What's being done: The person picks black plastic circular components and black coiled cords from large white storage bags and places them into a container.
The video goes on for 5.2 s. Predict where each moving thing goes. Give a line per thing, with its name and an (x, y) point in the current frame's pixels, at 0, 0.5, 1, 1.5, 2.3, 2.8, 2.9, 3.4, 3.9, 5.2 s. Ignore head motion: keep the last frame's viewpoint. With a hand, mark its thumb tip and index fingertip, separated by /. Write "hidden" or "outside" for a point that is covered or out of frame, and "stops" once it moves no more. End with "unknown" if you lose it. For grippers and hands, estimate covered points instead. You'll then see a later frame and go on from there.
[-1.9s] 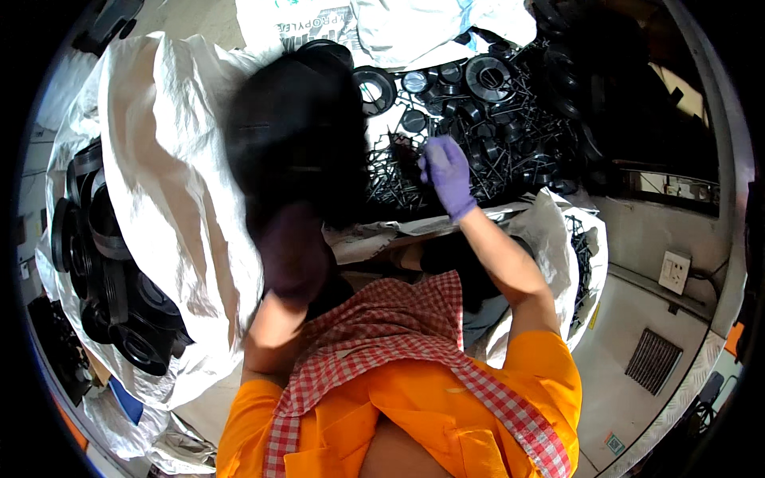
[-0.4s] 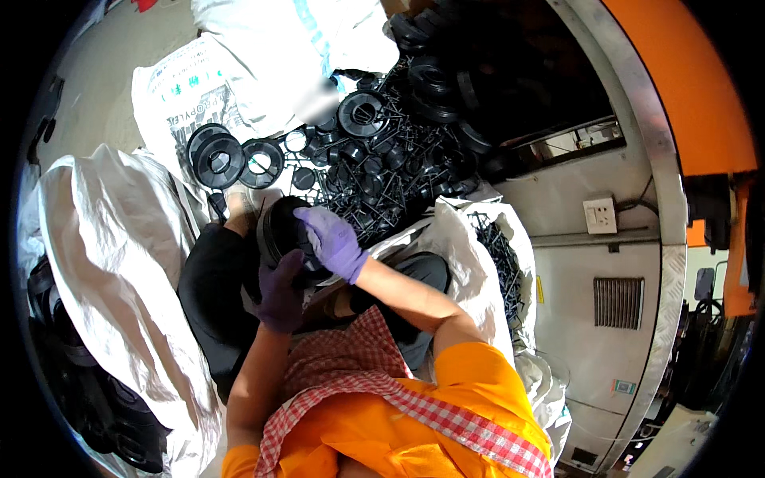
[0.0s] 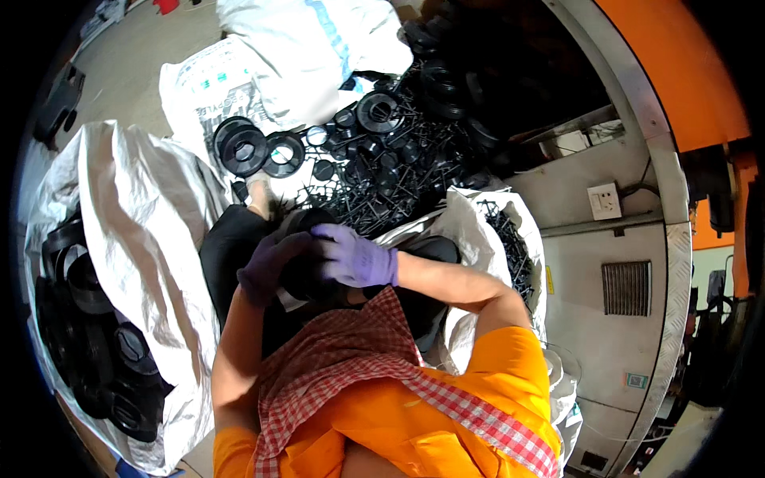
black round plastic lid: (308, 253) (279, 255) (285, 243) (38, 271) hidden hidden hidden hidden hidden hidden
black round plastic lid: (282, 154) (282, 154) (282, 154) (282, 154) (293, 216) (304, 230) (304, 255) (305, 250) (312, 249) hidden
black round plastic lid: (244, 151) (244, 151) (244, 151) (244, 151) (244, 151) (244, 151) (244, 151) (244, 151) (244, 151) (261, 208)
left hand: (301, 237)/(316, 227) (320, 264)/(308, 234) (325, 263)/(304, 233) (180, 224)/(167, 198) (302, 210)/(296, 206) (299, 223)/(307, 210) (293, 232)/(309, 220) (322, 267)/(309, 239) (334, 279)/(300, 237) (260, 197)/(260, 193)
right hand: (330, 272)/(315, 259) (322, 271)/(308, 240) (316, 230)/(314, 241) (284, 193)/(288, 190) (381, 178)/(395, 176) (319, 235)/(311, 206) (320, 253)/(308, 232) (328, 275)/(313, 255) (320, 274)/(312, 259) (303, 171)/(306, 154)

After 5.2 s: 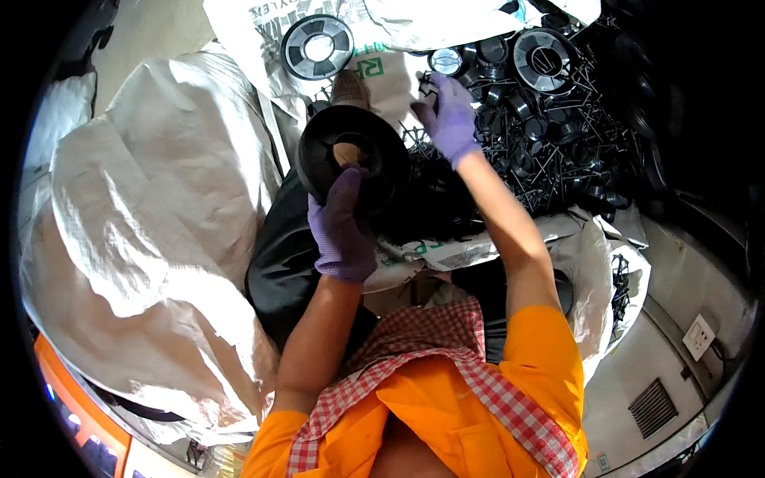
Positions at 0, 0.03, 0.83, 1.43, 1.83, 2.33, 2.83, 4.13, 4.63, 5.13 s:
black round plastic lid: (351, 158) (353, 159) (406, 240) (407, 227) (390, 205) hidden hidden hidden hidden hidden
black round plastic lid: (318, 48) (318, 48) (318, 48) (318, 48) (318, 48) (318, 48) (322, 42) (419, 277) (425, 388) (403, 411)
small black plastic cap: hidden hidden hidden hidden hidden hidden hidden (454, 182) (437, 294) hidden
left hand: (353, 180)/(354, 168) (356, 181)/(357, 169) (414, 326)/(422, 289) (418, 324)/(396, 279) (402, 303)/(377, 261) (257, 247)/(230, 187) (353, 186)/(350, 159) (408, 236)/(403, 198) (419, 344)/(420, 304) (429, 372)/(418, 328)
right hand: (423, 116)/(432, 92) (433, 109)/(443, 83) (417, 310)/(418, 276) (427, 288)/(414, 288) (408, 278)/(406, 263) (357, 95)/(348, 77) (351, 90)/(339, 78) (458, 200)/(465, 194) (415, 309)/(432, 287) (424, 330)/(441, 304)

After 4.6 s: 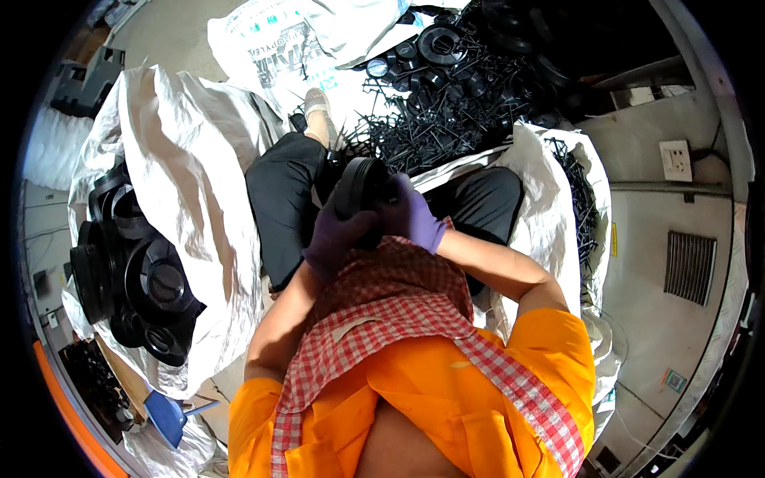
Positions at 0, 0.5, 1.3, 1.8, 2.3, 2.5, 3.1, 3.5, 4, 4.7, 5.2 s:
black round plastic lid: (362, 197) (356, 212) (317, 233) (294, 232) (300, 230) (282, 229) (285, 235) (293, 209) (312, 206) (289, 219) (293, 207)
small black plastic cap: (385, 191) hidden hidden hidden hidden hidden hidden hidden hidden hidden (322, 208)
left hand: (372, 216)/(366, 186) (386, 236)/(363, 192) (329, 257)/(334, 205) (350, 264)/(303, 196) (337, 268)/(297, 227) (331, 262)/(307, 214) (296, 244)/(307, 210) (318, 245)/(288, 191) (327, 243)/(293, 189) (314, 243)/(307, 198) (326, 240)/(290, 184)
right hand: (370, 206)/(381, 189) (380, 219)/(384, 183) (335, 239)/(322, 226) (334, 253)/(316, 200) (316, 223)/(303, 194) (306, 238)/(292, 196) (324, 243)/(293, 228) (301, 202)/(294, 200) (313, 199)/(302, 184) (309, 234)/(295, 201) (316, 239)/(296, 198)

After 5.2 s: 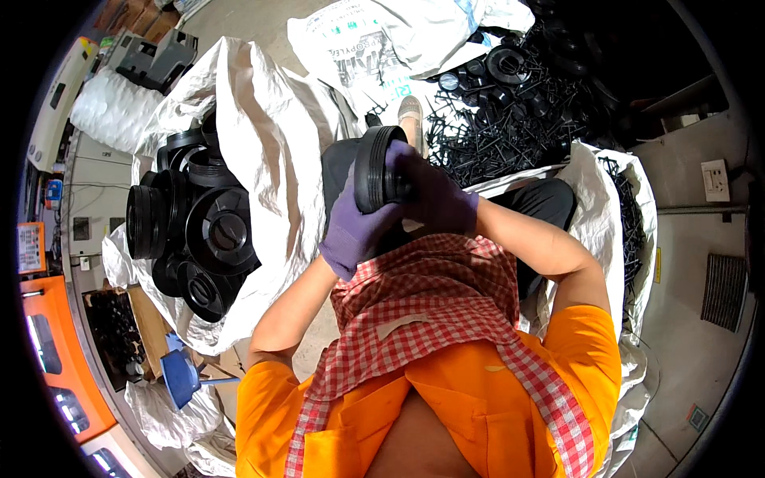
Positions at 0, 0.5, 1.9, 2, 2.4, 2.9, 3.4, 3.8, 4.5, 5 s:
bunch of black plastic sprues: hidden hidden (468, 154) (468, 154) (468, 154) (471, 152) (497, 125) (541, 61) hidden hidden
white woven sack of black sprues: (612, 209) (612, 209) (612, 209) (612, 209) (612, 209) (612, 209) (612, 209) (612, 209) (604, 264) (599, 253)
left hand: (402, 211)/(376, 156) (409, 205)/(396, 166) (418, 80)/(410, 67) (419, 76)/(410, 70) (419, 84)/(409, 72) (422, 85)/(412, 72) (437, 86)/(425, 79) (437, 110)/(427, 101) (596, 291)/(620, 295) (550, 303)/(551, 293)
right hand: (390, 212)/(377, 173) (401, 197)/(397, 168) (498, 170)/(491, 129) (493, 168)/(469, 138) (483, 165)/(457, 139) (480, 163)/(473, 153) (497, 126)/(497, 123) (540, 77)/(538, 69) (608, 306)/(615, 287) (588, 183)/(593, 171)

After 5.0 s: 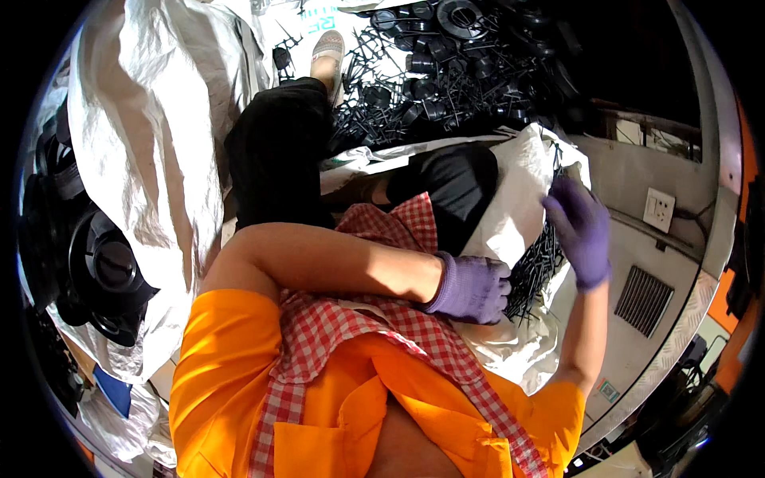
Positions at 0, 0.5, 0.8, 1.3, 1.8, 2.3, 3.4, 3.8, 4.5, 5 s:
bunch of black plastic sprues: (373, 117) (373, 117) (361, 116) (359, 115) (389, 94) (562, 80) hidden hidden hidden hidden
bunch of black plastic sprues: hidden hidden hidden hidden hidden hidden hidden (482, 98) (457, 102) (466, 91)
white woven sack of black sprues: (526, 245) (550, 181) (552, 176) (552, 176) (552, 176) (552, 176) (552, 176) (531, 229) (561, 201) (561, 201)
left hand: (479, 308)/(480, 298) (448, 245)/(450, 236) (432, 238)/(428, 230) (432, 241)/(431, 226) (408, 234)/(417, 210) (464, 232)/(490, 215) (514, 191)/(519, 172) (501, 268)/(510, 264) (507, 246)/(520, 228) (497, 251)/(495, 247)
right hand: (547, 202)/(555, 189) (359, 97)/(344, 61) (364, 124)/(349, 90) (364, 129)/(352, 98) (395, 97)/(399, 75) (558, 85)/(582, 77) (554, 291)/(571, 255) (490, 117)/(491, 91) (459, 115)/(456, 93) (469, 103)/(469, 78)

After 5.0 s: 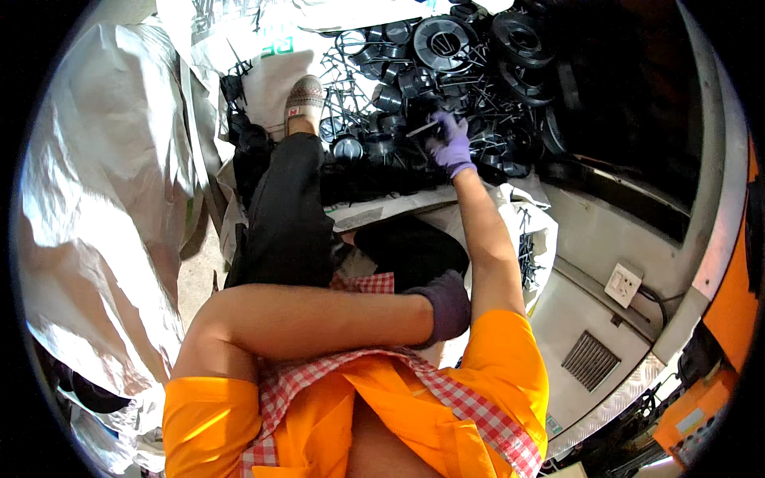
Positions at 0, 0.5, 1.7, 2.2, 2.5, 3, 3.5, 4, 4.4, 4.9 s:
black round plastic lid: (526, 74) (526, 74) (526, 74) (526, 74) (526, 74) (526, 74) (526, 74) (526, 74) (517, 36) (460, 95)
bunch of black plastic sprues: (430, 129) (526, 140) hidden hidden hidden hidden hidden hidden hidden hidden
small black plastic cap: hidden hidden (472, 361) (440, 380) (421, 372) (417, 403) (467, 423) hidden hidden hidden
white woven sack of black sprues: (524, 251) (470, 287) (468, 293) (450, 263) (450, 267) (448, 292) (474, 276) stops
left hand: (444, 325)/(444, 317) (466, 290)/(473, 283) (463, 353)/(480, 344) (431, 369)/(451, 372) (408, 375)/(428, 361) (400, 393)/(426, 389) (454, 422)/(478, 415) (395, 214)/(419, 186) (429, 175)/(432, 156) (488, 103)/(420, 57)
right hand: (433, 142)/(436, 114) (534, 139)/(551, 109) (472, 374)/(492, 353) (498, 322)/(519, 319) (493, 302)/(502, 301) (509, 327)/(515, 326) (489, 307)/(512, 287) (540, 267)/(552, 246) (491, 86)/(513, 42) (412, 142)/(432, 118)

